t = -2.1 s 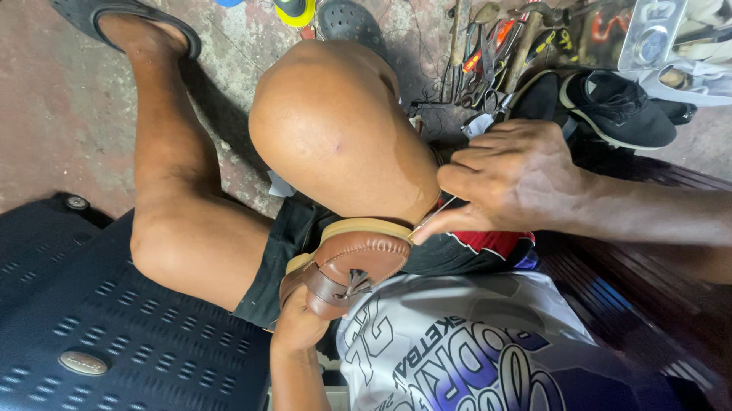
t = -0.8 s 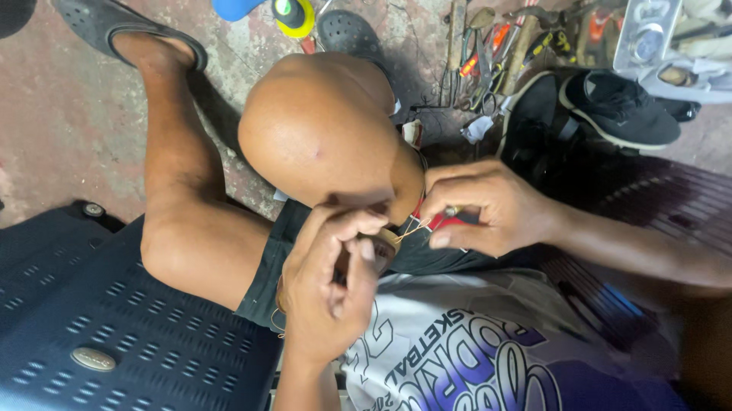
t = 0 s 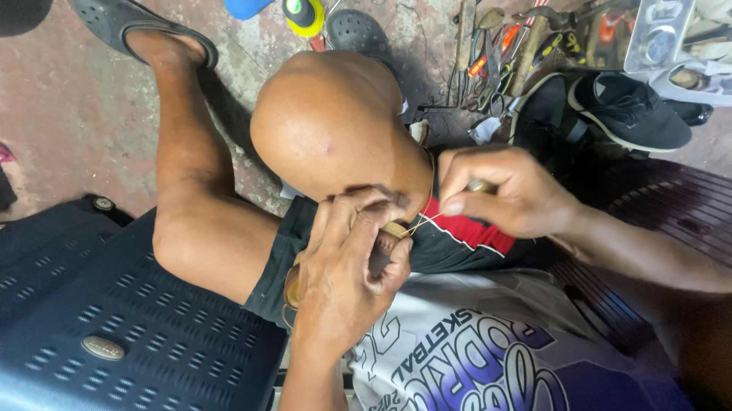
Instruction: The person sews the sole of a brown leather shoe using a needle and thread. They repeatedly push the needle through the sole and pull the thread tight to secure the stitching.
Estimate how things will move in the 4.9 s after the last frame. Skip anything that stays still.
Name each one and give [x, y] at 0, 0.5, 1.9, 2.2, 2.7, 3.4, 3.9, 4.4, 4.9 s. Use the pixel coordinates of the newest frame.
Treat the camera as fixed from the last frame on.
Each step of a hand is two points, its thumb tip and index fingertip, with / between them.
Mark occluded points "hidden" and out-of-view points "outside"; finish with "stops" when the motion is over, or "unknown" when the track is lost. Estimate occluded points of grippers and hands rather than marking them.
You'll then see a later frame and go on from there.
brown leather tassel loafer: [352, 253] [350, 251] [349, 257] [346, 255] [331, 261] [326, 262] [322, 265] [342, 254] [339, 252]
wooden-handled stitching awl: [478, 186] [460, 178] [425, 214] [425, 217] [467, 216] hidden hidden [427, 208] [415, 200]
tan sewing thread: [423, 220] [417, 213] [379, 235] [379, 238] [412, 241] [411, 241] [409, 241] [329, 307] [303, 306]
left hand: [403, 244]/[398, 202] [402, 233]/[398, 218] [354, 235]/[361, 241] [360, 246]/[356, 232] [435, 258]/[387, 190] [438, 257]/[355, 183] [388, 285]/[365, 249] [345, 315]/[306, 309] [287, 329]/[298, 331]
right hand: [447, 207]/[451, 208] [436, 195]/[432, 200] [394, 248]/[397, 217] [395, 250]/[406, 219] [430, 235]/[425, 223] [590, 81]/[583, 60] [429, 234]/[408, 213] [397, 246]/[385, 193] [393, 236]/[381, 190]

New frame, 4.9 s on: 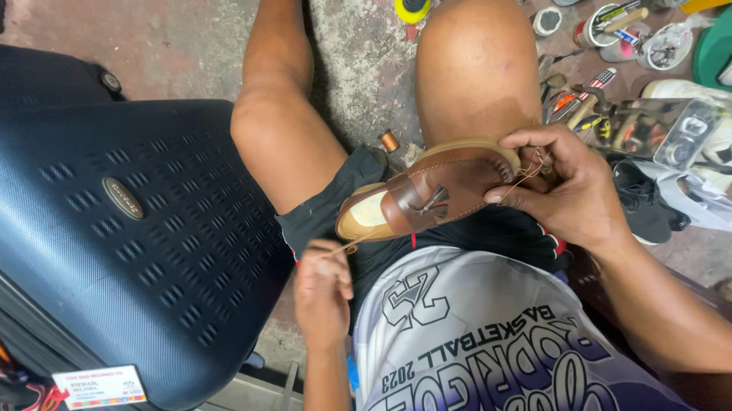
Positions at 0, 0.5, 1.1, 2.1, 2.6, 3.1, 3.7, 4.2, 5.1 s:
wooden-handled stitching awl: [542, 163] [529, 172] [549, 164] [547, 169] [541, 162] [536, 162] [533, 169] [577, 172] [512, 157]
tan sewing thread: [345, 247] [361, 250] [318, 279] [322, 223] [323, 213] [323, 213] [323, 213] [323, 213] [469, 175]
left hand: [328, 261]/[338, 268] [362, 257]/[337, 274] [293, 294]/[279, 293] [393, 228]/[372, 252] [275, 254]/[247, 254] [257, 248]/[237, 246] [399, 215]/[400, 201] [392, 212]/[390, 212] [396, 217]/[397, 205]
right hand: [493, 196]/[510, 145] [486, 194]/[503, 149] [495, 184]/[513, 144] [493, 187]/[509, 146] [494, 187]/[509, 145] [496, 188]/[504, 144] [481, 187]/[495, 141] [538, 216]/[540, 105] [469, 189]/[477, 136]

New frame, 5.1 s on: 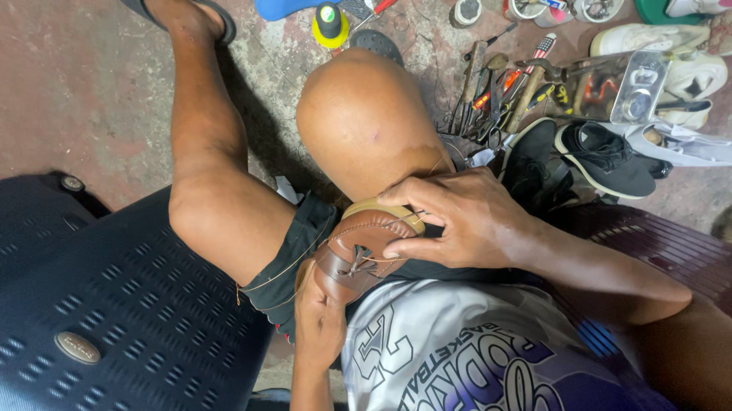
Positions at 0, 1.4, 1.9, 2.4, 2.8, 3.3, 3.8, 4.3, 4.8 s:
wooden-handled stitching awl: [426, 212] [433, 174] [453, 201] [468, 208] [478, 212] [463, 217] [450, 217] [446, 229] [443, 234]
tan sewing thread: [406, 217] [403, 192] [414, 188] [456, 254] stops
left hand: [342, 279]/[345, 261] [357, 275]/[354, 264] [301, 283]/[359, 230] [301, 294]/[365, 240] [308, 293]/[360, 239] [316, 294]/[375, 239] [323, 290]/[390, 240] [319, 289]/[388, 241] [326, 295]/[391, 243]
right hand: [391, 255]/[388, 199] [415, 193]/[433, 215] [446, 182]/[451, 209] [541, 202]/[515, 192] [478, 241]/[454, 226] [491, 252]/[461, 222] [465, 290]/[450, 215] [476, 220]/[446, 222] [469, 237]/[441, 225]

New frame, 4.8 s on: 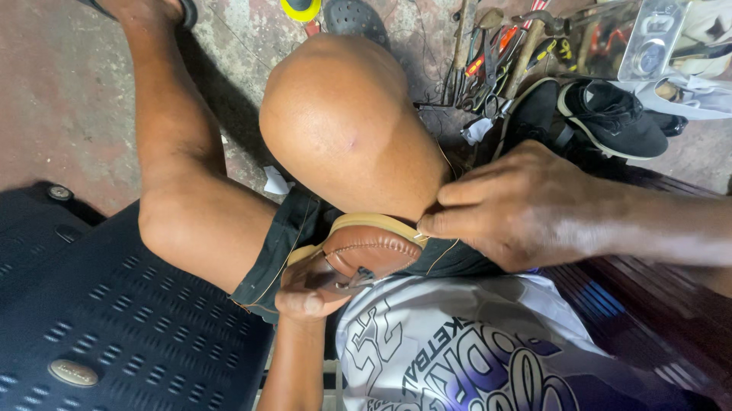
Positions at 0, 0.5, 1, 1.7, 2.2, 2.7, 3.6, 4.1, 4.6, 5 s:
brown leather tassel loafer: [357, 258] [355, 258] [354, 255] [344, 268] [351, 261] [360, 254] [361, 255] [354, 258] stops
wooden-handled stitching awl: [426, 233] hidden hidden [424, 232] [469, 210] [480, 200] [489, 201] [492, 188] [488, 195] [465, 202]
tan sewing thread: [443, 253] [443, 253] [443, 253] [304, 319] [246, 338] [284, 324] [315, 316] [292, 331] [301, 324] [301, 285]
left hand: [309, 305]/[374, 242] [319, 311]/[378, 242] [321, 305]/[373, 241] [270, 338]/[290, 339] [284, 344]/[266, 330] [292, 341]/[267, 339] [323, 317]/[325, 306] [304, 326]/[296, 308] [304, 328]/[306, 326] [316, 294]/[327, 280]
right hand: [453, 234]/[423, 223] [471, 245]/[434, 225] [430, 295]/[409, 217] [440, 228]/[434, 224] [447, 228]/[445, 213] [452, 218]/[456, 200] [468, 213]/[455, 197] [468, 203]/[458, 190] [464, 210]/[448, 196] [453, 215]/[438, 205]

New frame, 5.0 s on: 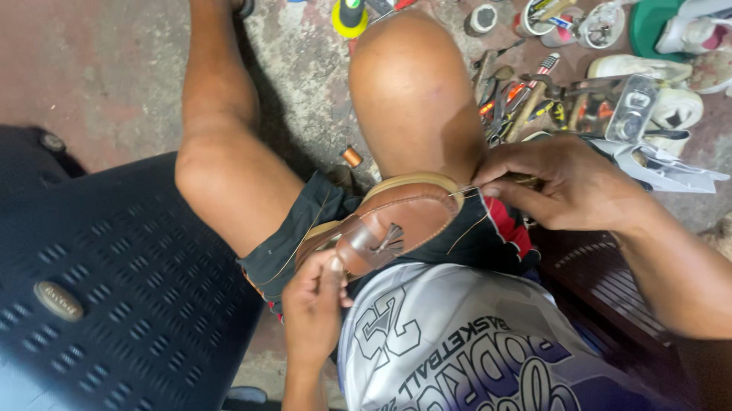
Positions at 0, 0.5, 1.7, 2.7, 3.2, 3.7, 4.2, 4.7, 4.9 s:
brown leather tassel loafer: [383, 228] [378, 229] [395, 223] [391, 227] [384, 230] [384, 232] [436, 196] [450, 198] [467, 190]
wooden-handled stitching awl: [509, 180] [469, 196] [470, 211] [486, 198] [494, 190] [527, 167] [530, 179] [532, 191] [533, 196]
tan sewing thread: [332, 245] [285, 259] [477, 234] [475, 238] [496, 223] [484, 196] [491, 206] stops
left hand: [336, 265]/[346, 257] [373, 252]/[372, 248] [414, 253]/[419, 228] [407, 252]/[406, 233] [387, 247]/[392, 237] [343, 269]/[365, 245] [494, 229]/[493, 193] [474, 199]/[479, 182] [488, 212]/[504, 164]
right hand: [496, 191]/[483, 182] [485, 195]/[478, 190] [516, 218]/[480, 206] [505, 217]/[486, 197] [485, 209]/[525, 185] [502, 192]/[549, 163] [502, 217]/[555, 188] [501, 231]/[524, 209] [508, 213]/[521, 199]

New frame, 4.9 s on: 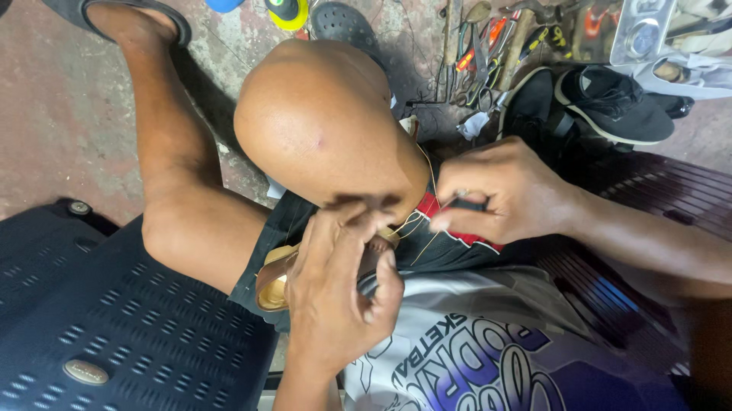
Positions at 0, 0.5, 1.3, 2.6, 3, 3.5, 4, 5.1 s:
brown leather tassel loafer: [326, 260] [325, 261] [322, 269] [322, 268] [318, 273] [316, 267] [314, 274] [330, 255]
wooden-handled stitching awl: [463, 199] [461, 203] [452, 189] [440, 220] [461, 216] hidden hidden [415, 220]
tan sewing thread: [412, 225] [411, 227] [408, 224] [400, 233] [405, 242] [411, 245] [407, 245] [296, 309]
left hand: [384, 253]/[379, 208] [391, 248]/[368, 199] [389, 235]/[385, 223] [385, 244]/[375, 234] [371, 259]/[368, 216] [438, 266]/[377, 179] [439, 260]/[361, 173] [319, 315]/[259, 300]
right hand: [438, 223]/[451, 204] [426, 218]/[428, 215] [425, 216]/[421, 205] [405, 272]/[404, 214] [433, 243]/[435, 232] [432, 209]/[434, 210] [559, 123]/[529, 123] [389, 247]/[381, 196]

